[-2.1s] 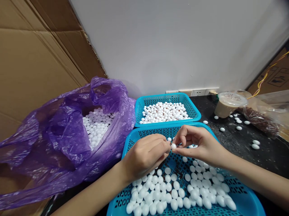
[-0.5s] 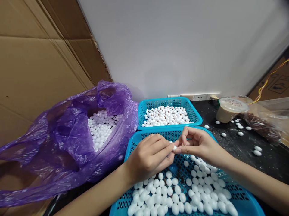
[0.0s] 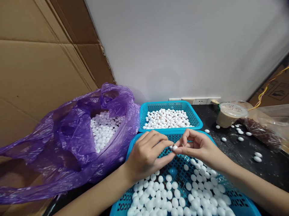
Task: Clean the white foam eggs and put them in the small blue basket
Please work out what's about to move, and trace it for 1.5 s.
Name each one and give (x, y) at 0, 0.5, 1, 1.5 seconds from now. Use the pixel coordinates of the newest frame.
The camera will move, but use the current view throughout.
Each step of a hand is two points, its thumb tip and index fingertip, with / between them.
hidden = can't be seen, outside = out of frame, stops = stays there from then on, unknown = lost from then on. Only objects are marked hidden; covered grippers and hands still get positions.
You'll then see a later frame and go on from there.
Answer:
white foam egg: (175, 148) (188, 124) hidden hidden
left hand: (173, 150)/(174, 146) (172, 151)/(171, 148) (165, 148)/(164, 152) (164, 151)/(164, 155)
right hand: (179, 151)/(186, 147) (190, 125)/(190, 124) (223, 112)/(258, 94) (218, 105)/(246, 96)

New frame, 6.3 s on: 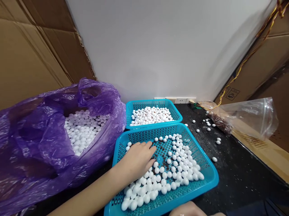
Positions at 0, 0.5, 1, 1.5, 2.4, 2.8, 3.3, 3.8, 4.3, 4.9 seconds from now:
lidded plastic cup of milk tea: hidden hidden (234, 164) (195, 105) (193, 111) stops
white foam egg: hidden hidden hidden hidden hidden hidden hidden (167, 149) (165, 143) (167, 140)
left hand: (154, 159)/(153, 155) (154, 159)/(152, 156) (153, 159)/(153, 156) (151, 160)/(152, 156) (151, 159)/(152, 157) (152, 159)/(151, 160) (155, 158)/(153, 160) (154, 161)/(154, 160) (154, 164)/(159, 163) (152, 163)/(159, 165)

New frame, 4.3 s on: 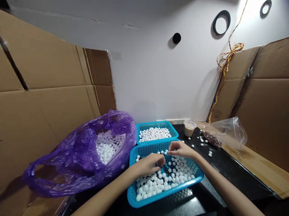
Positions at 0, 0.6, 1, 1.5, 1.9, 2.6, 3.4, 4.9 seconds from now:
white foam egg: (168, 152) (169, 150) (169, 143) (166, 143) (166, 144) (166, 145) (164, 146) hidden
left hand: (160, 168)/(164, 167) (159, 170)/(165, 171) (165, 156)/(164, 151) (162, 146)/(161, 143) (163, 147)/(161, 145) (163, 148)/(161, 146) (163, 148)/(159, 148) (156, 159)/(160, 156)
right hand: (168, 154)/(170, 152) (169, 152)/(170, 151) (170, 143)/(169, 142) (169, 144)/(167, 140) (168, 145)/(166, 141) (168, 146)/(165, 142) (166, 146)/(163, 143) (168, 152)/(166, 153)

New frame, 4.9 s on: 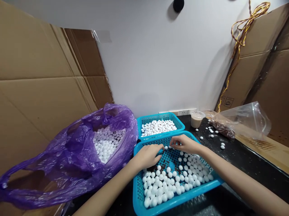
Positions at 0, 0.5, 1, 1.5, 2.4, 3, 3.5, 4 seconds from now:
white foam egg: hidden hidden hidden hidden hidden (177, 160) (174, 152) (171, 145)
left hand: (160, 155)/(164, 151) (160, 154)/(162, 153) (160, 154)/(161, 154) (160, 155)/(163, 154) (159, 154)/(161, 155) (161, 155)/(160, 155) (163, 157)/(161, 157) (168, 154)/(166, 154)
right hand: (173, 146)/(171, 148) (174, 146)/(172, 148) (174, 147)/(172, 149) (173, 149)/(172, 150) (180, 157)/(179, 157) (180, 163)/(177, 161) (176, 153)/(174, 152) (173, 147)/(172, 146)

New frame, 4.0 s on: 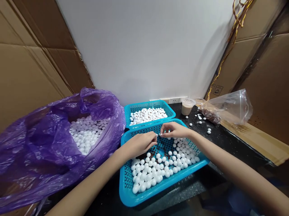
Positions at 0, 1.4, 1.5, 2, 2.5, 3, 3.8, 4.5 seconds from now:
white foam egg: (160, 134) (159, 139) (159, 139) (159, 140) (159, 139) (158, 139) (139, 122) hidden
left hand: (157, 143)/(154, 144) (158, 141)/(157, 140) (158, 141)/(157, 141) (158, 141)/(156, 141) (157, 140)/(157, 138) (157, 139)/(159, 137) (140, 124)/(140, 119) (150, 139)/(151, 141)
right hand: (162, 136)/(161, 135) (162, 139)/(158, 138) (162, 139)/(159, 139) (162, 141)/(158, 140) (162, 140)/(158, 140) (161, 139)/(154, 133) (158, 138)/(156, 138) (159, 138)/(158, 139)

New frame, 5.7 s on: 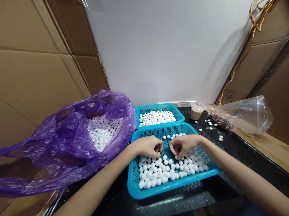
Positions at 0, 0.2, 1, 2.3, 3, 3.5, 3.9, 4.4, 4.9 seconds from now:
white foam egg: (176, 157) (175, 156) (171, 149) (168, 143) (167, 143) stops
left hand: (159, 155)/(160, 154) (159, 155)/(160, 154) (160, 151)/(161, 153) (163, 149)/(162, 149) (165, 149)/(163, 148) (165, 148)/(164, 145) (166, 148)/(169, 144) (165, 147)/(167, 143) (165, 145)/(168, 142)
right hand: (179, 163)/(176, 155) (176, 159)/(176, 152) (172, 152)/(173, 146) (169, 145)/(168, 142) (169, 144)/(166, 139) (169, 144)/(167, 140) (169, 144)/(166, 138) stops

